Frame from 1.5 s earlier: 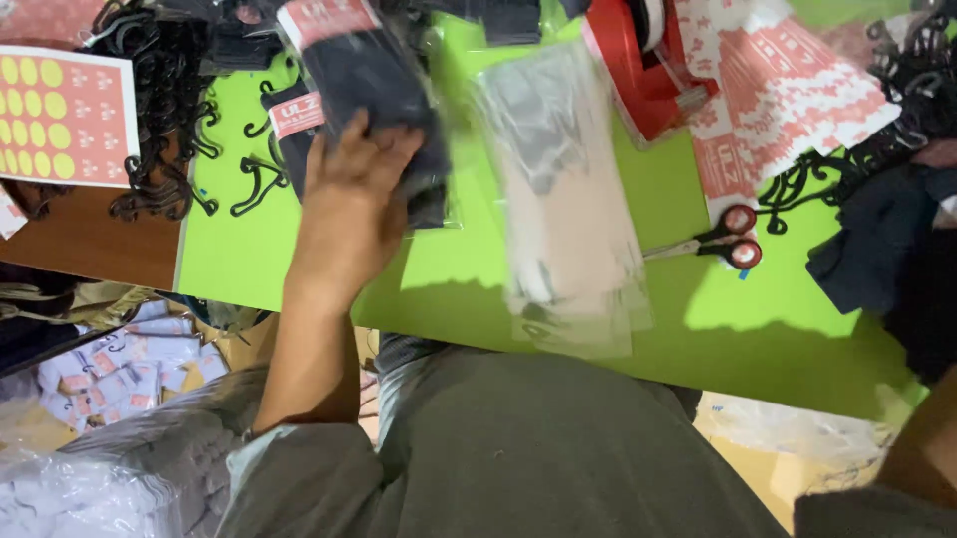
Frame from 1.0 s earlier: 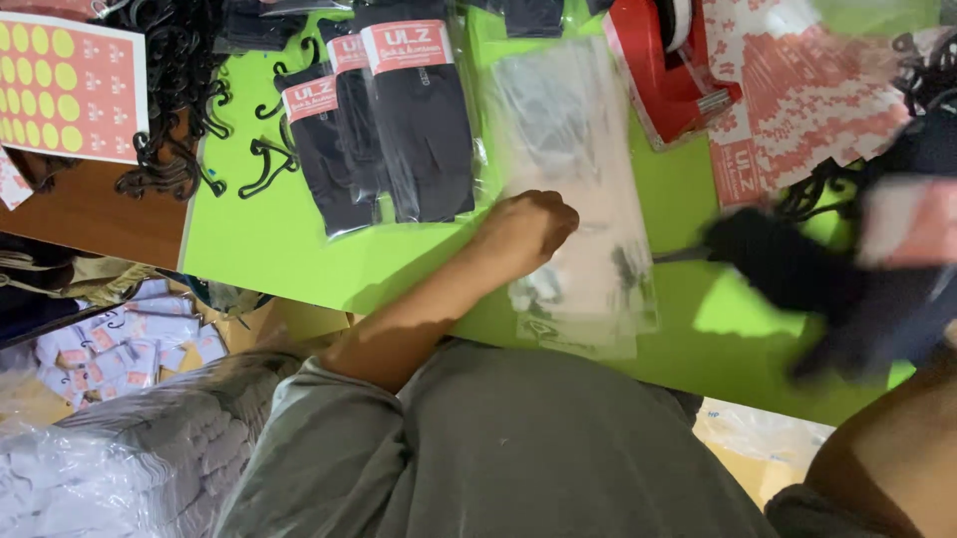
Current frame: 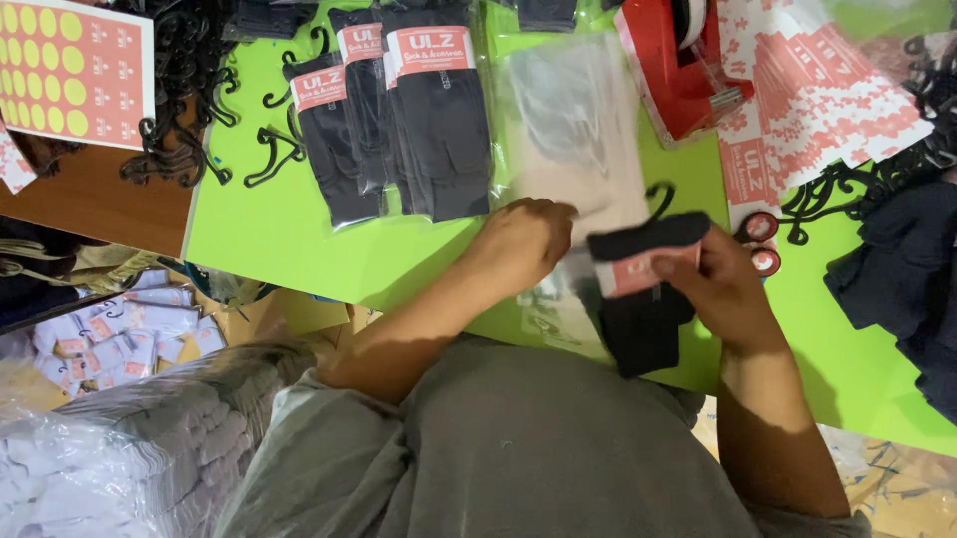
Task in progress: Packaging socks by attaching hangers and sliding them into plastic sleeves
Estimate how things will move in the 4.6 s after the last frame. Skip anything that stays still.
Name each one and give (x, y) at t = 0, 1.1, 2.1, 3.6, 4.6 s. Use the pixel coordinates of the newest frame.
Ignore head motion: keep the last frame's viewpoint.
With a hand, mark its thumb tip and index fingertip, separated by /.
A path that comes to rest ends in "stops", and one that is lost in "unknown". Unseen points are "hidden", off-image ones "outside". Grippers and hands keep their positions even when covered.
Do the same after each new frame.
black socks with pink label and hanger: (646, 291) (681, 281) (636, 275) (603, 283) (579, 268)
clear plastic sleeve: hidden (593, 229) (604, 231) (600, 269) (576, 258)
left hand: (568, 241)/(562, 225) (649, 236)/(652, 194) (645, 286)/(648, 259) (554, 227)/(604, 281) (545, 156)/(549, 155)
right hand: (663, 265)/(662, 248) (701, 270)/(755, 215) (665, 261)/(758, 170) (653, 357)/(651, 347) (621, 292)/(630, 272)

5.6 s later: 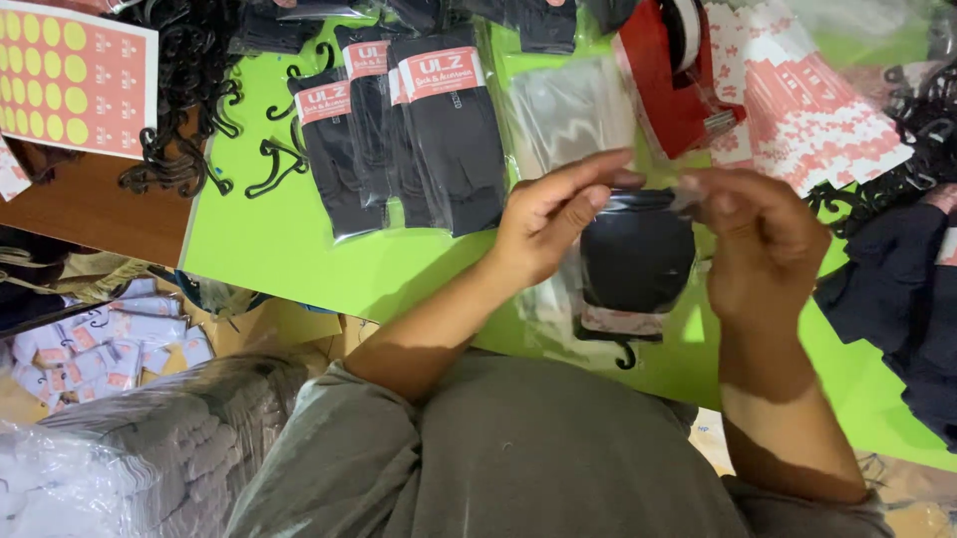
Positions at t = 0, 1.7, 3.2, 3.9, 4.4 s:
black socks with pink label and hanger: (634, 266) (721, 240) (417, 160) stops
clear plastic sleeve: (634, 257) (721, 240) (417, 160) stops
black socks with pink label and hanger: hidden hidden (903, 296) (659, 330) (622, 280)
left hand: (605, 199)/(627, 174) (476, 156)/(424, 102) (559, 246)/(569, 237) (597, 252)/(609, 222) (601, 221)/(577, 186)
right hand: (720, 187)/(710, 176) (851, 211)/(835, 220) outside/(908, 304) (667, 302)/(661, 246) (650, 282)/(701, 225)

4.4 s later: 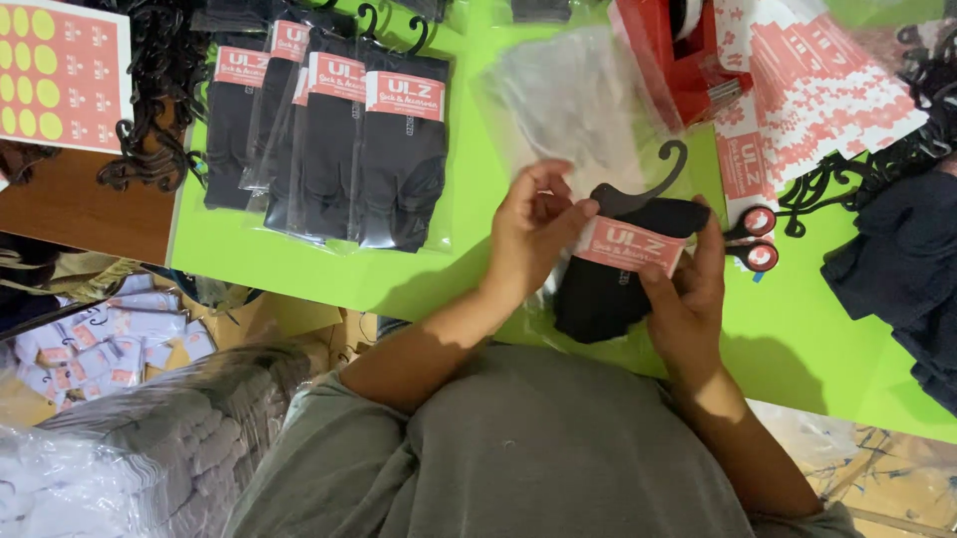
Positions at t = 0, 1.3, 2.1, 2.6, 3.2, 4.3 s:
black socks with pink label and hanger: (621, 266) (633, 277) (589, 344) (639, 285) (652, 274) (594, 316)
clear plastic sleeve: (565, 164) (587, 193) (594, 245) (635, 228) (647, 233) (594, 301)
left hand: (597, 205)/(571, 169) (610, 278)/(630, 259) (574, 289)/(633, 360) (594, 300)/(645, 353) (605, 258)/(668, 320) (585, 202)/(597, 163)
right hand: (650, 266)/(702, 206) (654, 215)/(649, 221) (623, 320)/(620, 334) (630, 288)/(649, 234) (671, 280)/(695, 236) (622, 205)/(622, 172)

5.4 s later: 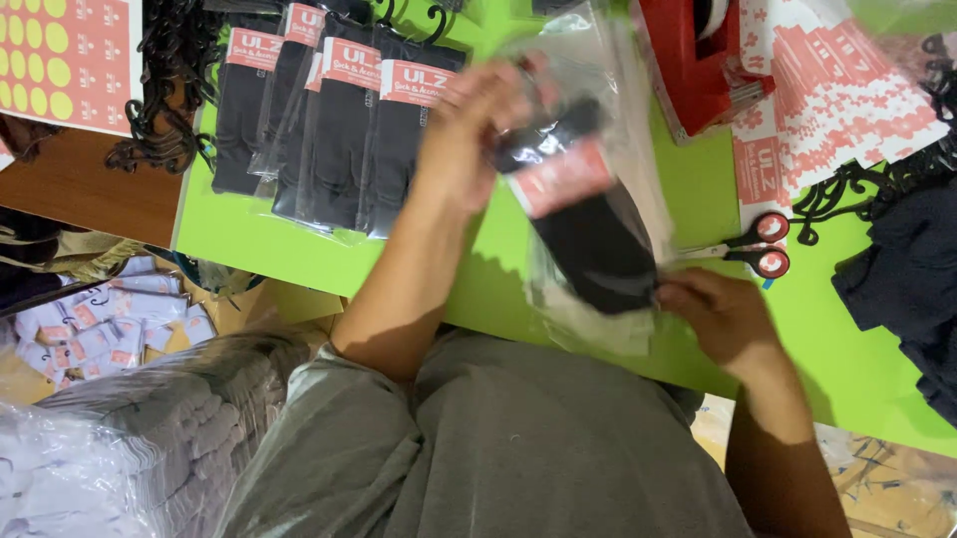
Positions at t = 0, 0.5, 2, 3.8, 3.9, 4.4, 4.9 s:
black socks with pink label and hanger: (577, 206) (683, 209) (596, 231) (442, 121) stops
clear plastic sleeve: (577, 206) (683, 209) (596, 231) (442, 121) stops
black socks with pink label and hanger: hidden hidden hidden outside (889, 330) (653, 317) (673, 308)
left hand: (518, 86)/(515, 76) (644, 198)/(661, 177) (568, 181)/(570, 143) (583, 236)/(579, 236) (588, 241)/(586, 243) (604, 234)/(599, 231) (617, 237)/(620, 228)
right hand: (662, 295)/(659, 290) (861, 253)/(883, 204) (746, 142)/(729, 135) (903, 364)/outside (874, 348)/(924, 298) (657, 282)/(660, 234) (679, 269)/(692, 220)

